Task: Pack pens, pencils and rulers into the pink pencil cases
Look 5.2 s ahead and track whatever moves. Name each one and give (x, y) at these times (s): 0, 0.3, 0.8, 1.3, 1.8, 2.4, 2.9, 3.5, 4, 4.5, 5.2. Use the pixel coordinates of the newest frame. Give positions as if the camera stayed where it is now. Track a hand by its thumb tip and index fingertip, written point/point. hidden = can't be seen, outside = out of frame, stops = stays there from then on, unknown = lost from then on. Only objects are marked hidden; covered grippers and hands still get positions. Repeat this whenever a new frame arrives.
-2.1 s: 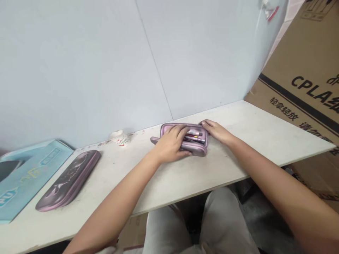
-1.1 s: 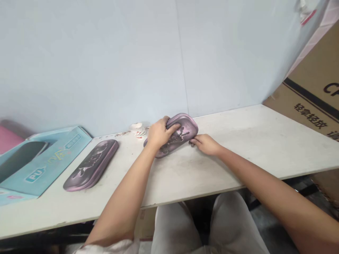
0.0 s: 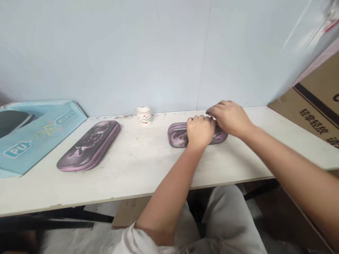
metallic pink embossed pencil case: (197, 134) (192, 134) (188, 136) (262, 115) (271, 113) (183, 138) (129, 150) (138, 136) stops
metallic pink embossed pencil case: (90, 145) (90, 145) (90, 145) (90, 145) (90, 145) (90, 145) (88, 152) (77, 153) (138, 153) (198, 77) (221, 126)
left hand: (212, 120)/(207, 123) (195, 121)/(193, 124) (152, 133)/(161, 137) (269, 78)/(251, 89) (261, 87)/(256, 99) (174, 133)/(166, 129) (105, 137)/(97, 132) (70, 145)/(85, 144) (139, 152)/(140, 139) (174, 65)/(180, 80) (222, 112)/(213, 117)
right hand: (209, 116)/(207, 119) (204, 118)/(204, 123) (201, 122)/(197, 124) (271, 93)/(263, 81) (306, 98)/(293, 89) (186, 139)/(188, 138) (123, 138)/(131, 135) (88, 129)/(94, 128) (171, 132)/(171, 133) (237, 100)/(228, 104) (235, 122)/(229, 119)

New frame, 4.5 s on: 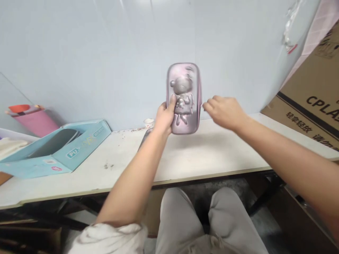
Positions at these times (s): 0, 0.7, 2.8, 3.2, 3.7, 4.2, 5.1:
metallic pink embossed pencil case: (184, 98) (212, 129) (187, 127) (203, 112) (218, 114) (206, 110) (239, 140)
left hand: (169, 94)/(175, 100) (211, 119)/(207, 123) (179, 128)/(177, 125) (182, 128)/(181, 124) (207, 108)/(213, 113) (195, 109)/(199, 112) (231, 124)/(230, 127)
right hand: (211, 110)/(208, 112) (219, 126)/(217, 124) (184, 131)/(182, 123) (216, 109)/(215, 99) (231, 111)/(226, 109) (215, 125)/(213, 133) (249, 118)/(239, 124)

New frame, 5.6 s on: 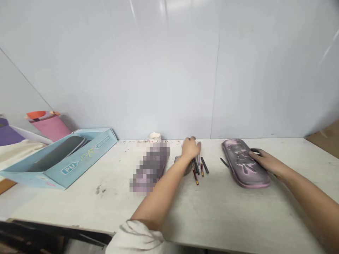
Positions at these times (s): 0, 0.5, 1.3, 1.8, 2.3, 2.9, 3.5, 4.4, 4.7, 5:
metallic pink embossed pencil case: (245, 163) (221, 155) stops
pale pink pen: hidden hidden (176, 134) (189, 141) (204, 149) (208, 159) (211, 159) (213, 161) (219, 158) (219, 159)
left hand: (201, 143)/(196, 140) (189, 146)/(186, 146) (176, 131)/(182, 133) (193, 150)/(196, 144) (202, 152)/(203, 150) (202, 161)/(202, 163) (202, 162)/(202, 162) (201, 162)/(198, 172) (194, 159)/(195, 156) (197, 157)/(199, 154)
right hand: (249, 151)/(249, 150) (189, 163)/(193, 158) (196, 180)/(199, 181) (197, 153)/(199, 150) (208, 149)/(209, 150) (220, 159)/(217, 157) (223, 159)/(222, 156) (226, 159)/(223, 158) stops

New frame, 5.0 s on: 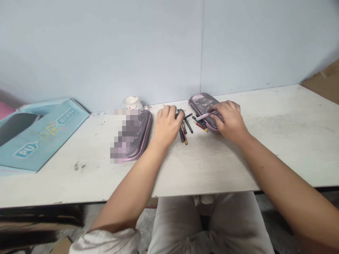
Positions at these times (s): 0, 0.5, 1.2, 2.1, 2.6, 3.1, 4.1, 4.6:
metallic pink embossed pencil case: (132, 135) (132, 135) (132, 135) (137, 135) (167, 122) (207, 94) (291, 114) (286, 127)
metallic pink embossed pencil case: (207, 112) (207, 112) (207, 112) (180, 121) (184, 113) stops
bunch of pens, pencils and rulers: (179, 125) (179, 125) (177, 127) (160, 130) stops
pale pink pen: (205, 116) (202, 116) (191, 126) (162, 139) hidden hidden hidden hidden
left hand: (180, 118)/(182, 114) (191, 121)/(191, 126) (192, 115)/(189, 115) (135, 123)/(136, 131) (173, 121)/(173, 101) (230, 92)/(201, 78) (327, 96)/(272, 97) (294, 113)/(272, 96)
right hand: (213, 115)/(208, 112) (211, 113)/(211, 118) (194, 125)/(202, 127) (180, 126)/(184, 118) (206, 78)/(187, 79) outside/(324, 37) (338, 114)/(314, 107) outside/(327, 120)

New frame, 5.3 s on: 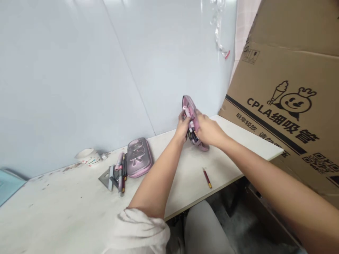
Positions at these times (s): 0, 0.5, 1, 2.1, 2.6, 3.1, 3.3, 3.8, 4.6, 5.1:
metallic pink embossed pencil case: (194, 123) (199, 136) (214, 108) (174, 128) (211, 137) (222, 136) (224, 136) (204, 135) stops
bunch of pens, rulers and protractor: (192, 128) (180, 151) (182, 151) (191, 156) (191, 156) (188, 149) (186, 149) (179, 150) stops
left hand: (191, 118)/(187, 111) (185, 148)/(184, 138) (195, 153)/(197, 148) (161, 128)/(166, 125) (217, 139)/(216, 124) (198, 136)/(194, 133) (176, 140)/(173, 138) (176, 142)/(172, 143) (173, 139)/(174, 137) (169, 137)/(171, 140)
right hand: (198, 129)/(195, 111) (196, 136)/(192, 126) (235, 113)/(234, 96) (196, 151)/(200, 159) (235, 126)/(241, 126) unknown

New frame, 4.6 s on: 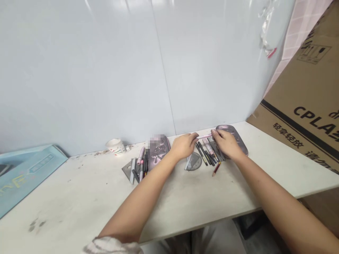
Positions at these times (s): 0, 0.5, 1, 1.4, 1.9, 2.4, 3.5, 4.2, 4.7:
pale pink pen: (204, 136) (201, 134) (202, 137) (204, 138) (200, 139) (204, 138) (204, 138) (201, 147) (201, 152)
left hand: (198, 140)/(199, 138) (193, 137)/(194, 141) (195, 140)/(196, 141) (196, 140)/(197, 142) (196, 141)/(197, 142) (195, 141)/(197, 142) (196, 142)/(197, 144) (199, 148)/(200, 144) (199, 146)/(201, 141)
right hand: (212, 131)/(215, 141) (208, 136)/(206, 134) (208, 137)/(207, 137) (210, 138)/(209, 137) (210, 138)/(210, 137) (213, 137)/(213, 137) (211, 137)/(211, 139) (205, 146)/(211, 153) (205, 150)/(210, 150)

